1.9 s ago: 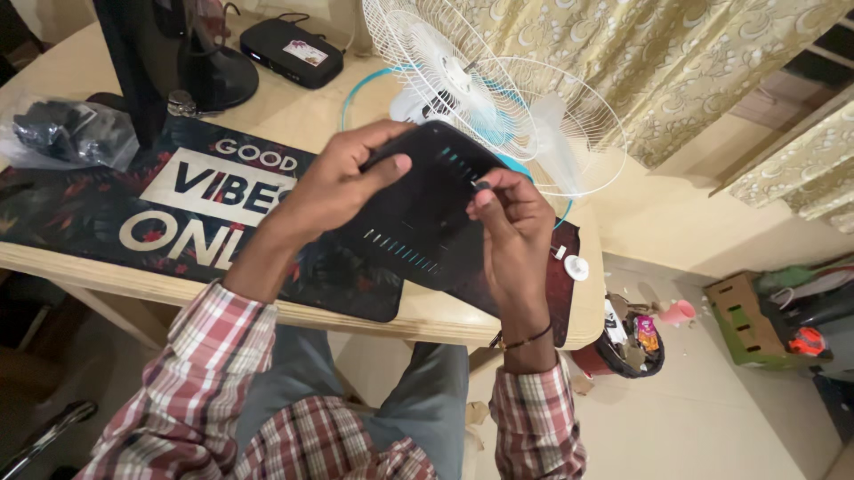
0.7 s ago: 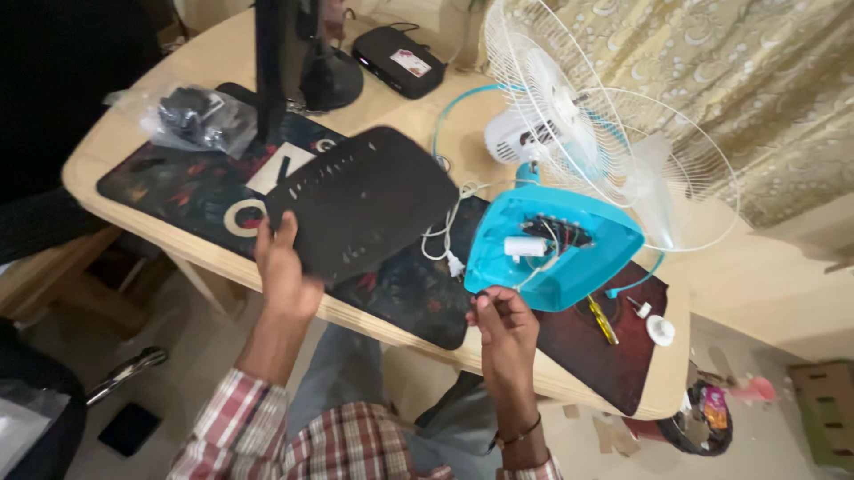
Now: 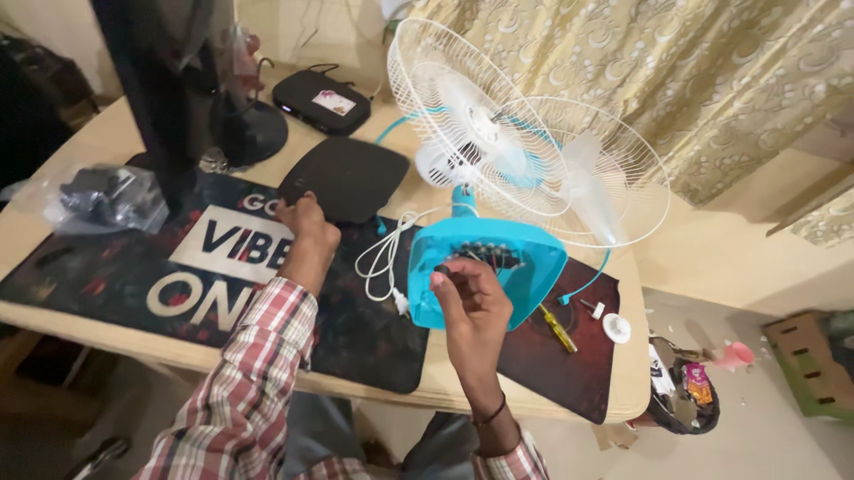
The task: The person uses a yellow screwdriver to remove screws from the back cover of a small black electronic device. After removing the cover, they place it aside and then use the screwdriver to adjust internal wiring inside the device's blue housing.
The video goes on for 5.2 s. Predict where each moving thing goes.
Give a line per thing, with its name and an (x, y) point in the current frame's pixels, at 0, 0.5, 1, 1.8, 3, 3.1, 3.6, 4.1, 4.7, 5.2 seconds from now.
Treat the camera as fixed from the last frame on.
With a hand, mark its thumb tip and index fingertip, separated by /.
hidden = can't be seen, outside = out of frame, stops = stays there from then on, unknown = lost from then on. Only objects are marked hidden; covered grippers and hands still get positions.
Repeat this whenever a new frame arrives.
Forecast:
small black rubber foot with screw: (440, 271) (450, 242) (454, 242) (459, 251) (490, 237) (489, 237) (488, 242) (503, 245) hidden hidden
left hand: (308, 192)/(288, 190) (316, 176)/(316, 179) (327, 175)/(328, 158) (449, 262)/(458, 251) (482, 244)/(486, 227) (480, 243)/(485, 228) (479, 241)/(481, 229) (397, 222)/(393, 208) (307, 271)/(302, 261) (300, 272)/(297, 247)
right hand: (437, 279)/(445, 270) (445, 250)/(454, 243) (453, 250)/(461, 241) (459, 257)/(476, 245) (486, 249)/(499, 234) (486, 248)/(497, 233) (491, 251)/(509, 223) (502, 251)/(509, 232) (369, 309)/(374, 296) (334, 281)/(334, 269)

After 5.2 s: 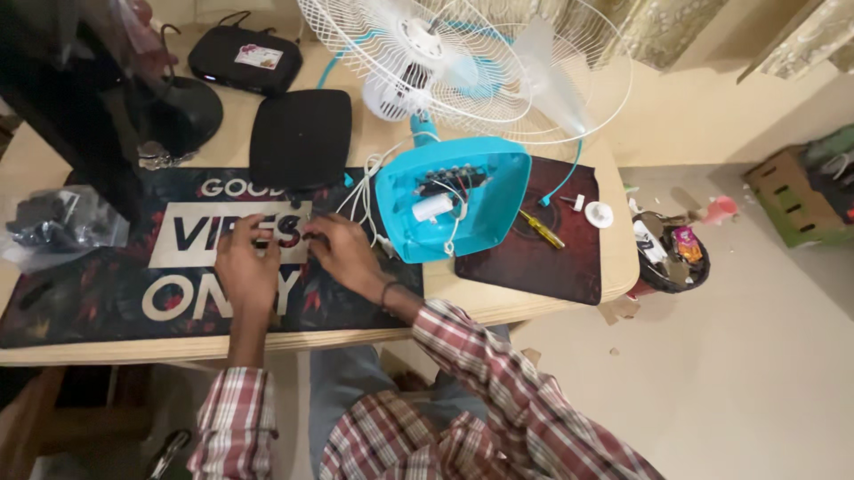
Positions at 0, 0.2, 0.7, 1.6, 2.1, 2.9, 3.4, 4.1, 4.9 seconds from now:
table fan with blue base: (451, 195) (451, 195) (451, 195) (447, 181) (460, 181) (464, 125) (468, 123) (461, 128) (459, 132)
yellow screwdriver: (540, 229) (540, 229) (540, 229) (540, 229) (554, 217) (620, 181) (630, 152) (495, 139) (471, 144)
left hand: (272, 241)/(260, 218) (263, 228)/(252, 200) (254, 226)/(232, 200) (418, 195)/(402, 166) (434, 189)/(420, 164) (431, 98)/(422, 84) (433, 101)/(425, 82) (435, 100)/(426, 86) (430, 105)/(426, 94)
right hand: (309, 241)/(305, 230) (291, 225)/(283, 201) (309, 244)/(303, 218) (561, 225)/(564, 218) (535, 235)/(545, 222) (599, 187)/(606, 175) (578, 174)/(575, 152) (488, 139)/(498, 121) (470, 145)/(476, 125)

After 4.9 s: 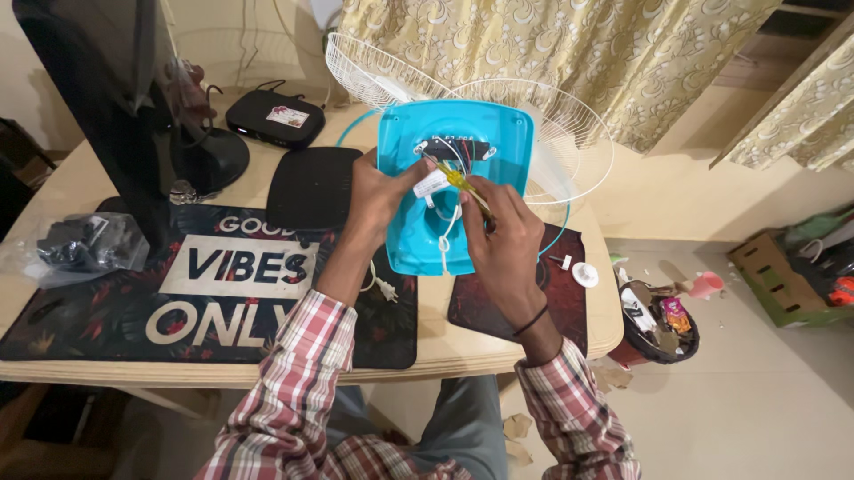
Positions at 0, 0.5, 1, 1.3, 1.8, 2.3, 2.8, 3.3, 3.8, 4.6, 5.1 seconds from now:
left hand: (431, 163)/(428, 155) (431, 164)/(426, 153) (433, 163)/(426, 153) (435, 162)/(428, 153) (433, 162)/(427, 151) (434, 163)/(428, 151) (435, 164)/(428, 147) (440, 164)/(430, 148) (443, 167)/(432, 148) stops
right hand: (463, 195)/(468, 179) (462, 197)/(467, 179) (454, 208)/(456, 185) (453, 208)/(455, 188) (454, 207)/(456, 188) (452, 204)/(457, 184) (472, 207)/(458, 172) (485, 205)/(456, 175) (463, 196)/(461, 178) (490, 209)/(474, 170) (475, 201)/(460, 173)

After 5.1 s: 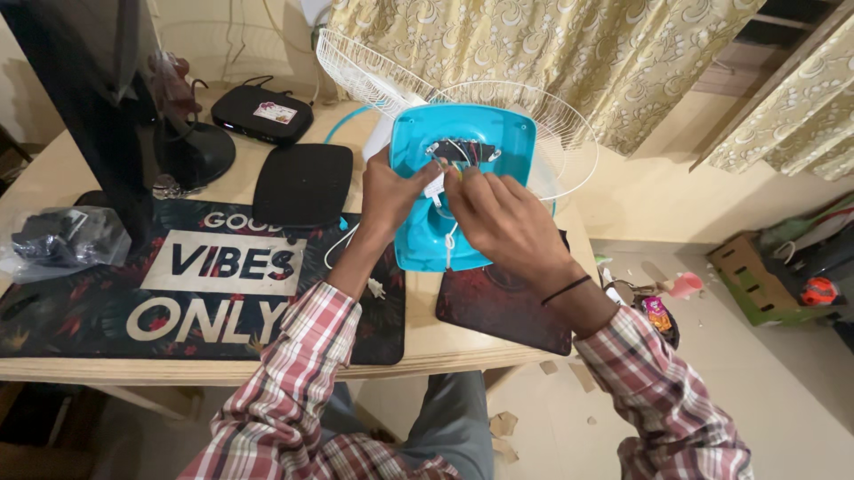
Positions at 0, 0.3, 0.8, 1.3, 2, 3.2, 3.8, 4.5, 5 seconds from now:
yellow screwdriver: (455, 169) (476, 183) (467, 179) (463, 180) (466, 183) (460, 181) (482, 193) (470, 188) (468, 187)
right hand: (469, 194)/(455, 166) (479, 205)/(456, 173) (473, 189)/(481, 182) (466, 210)/(462, 178) (473, 213)/(461, 188) (469, 204)/(466, 184) (497, 214)/(501, 185) (488, 216)/(485, 191) (485, 215)/(483, 189)

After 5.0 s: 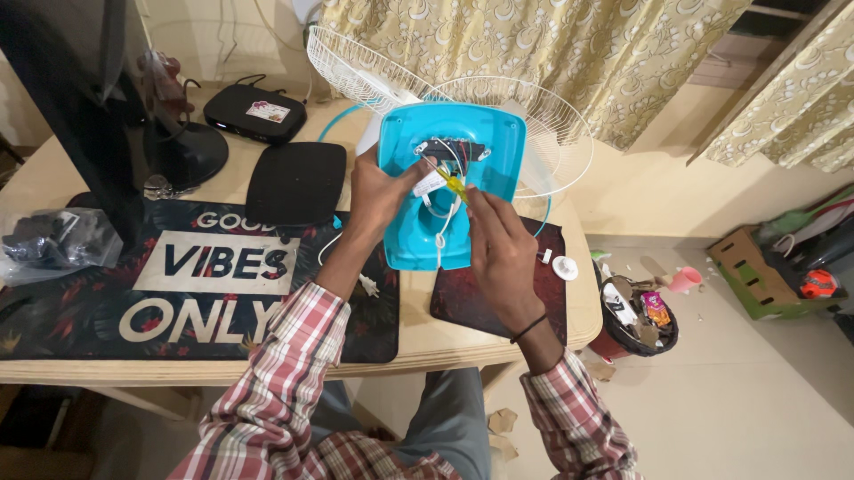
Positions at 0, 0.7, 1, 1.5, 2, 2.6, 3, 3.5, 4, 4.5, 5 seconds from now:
yellow screwdriver: (455, 185) (450, 179) (446, 174) (448, 170) (454, 175) (456, 176) (451, 165) (448, 165) (445, 165) (451, 173) (453, 176)
right hand: (473, 214)/(470, 187) (481, 220)/(461, 183) (473, 215)/(456, 176) (479, 206)/(458, 175) (477, 203)/(475, 175) (478, 199)/(462, 169) (477, 190)/(451, 160) (479, 191)/(454, 155) (473, 202)/(457, 170) (478, 211)/(459, 180) (471, 205)/(465, 173)

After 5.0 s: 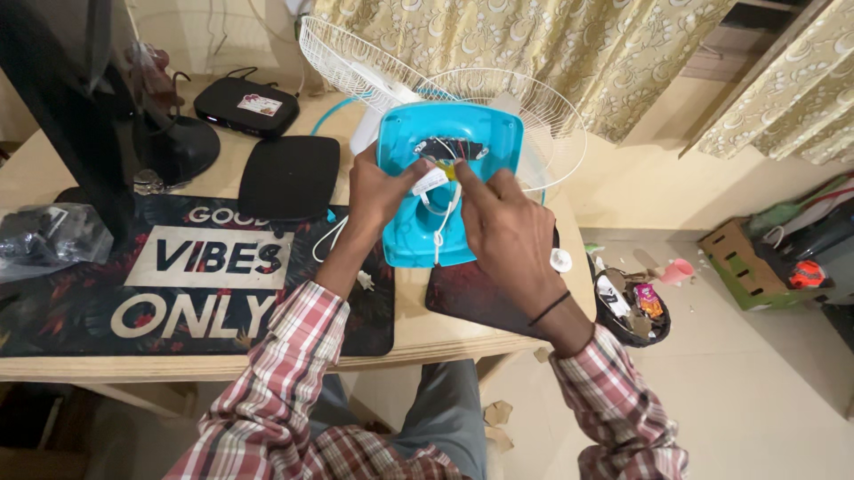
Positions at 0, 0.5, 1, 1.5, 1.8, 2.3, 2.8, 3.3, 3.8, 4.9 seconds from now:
yellow screwdriver: (450, 171) (469, 188) (462, 172) (446, 173) (452, 176) (457, 177) (461, 171) (462, 191) (456, 181) (463, 179)
right hand: (468, 200)/(461, 167) (473, 207)/(451, 171) (479, 186)/(480, 159) (469, 208)/(459, 170) (474, 207)/(459, 176) (472, 199)/(464, 171) (479, 183)/(474, 172) (477, 214)/(454, 175) (463, 196)/(465, 176) (475, 193)/(475, 171)

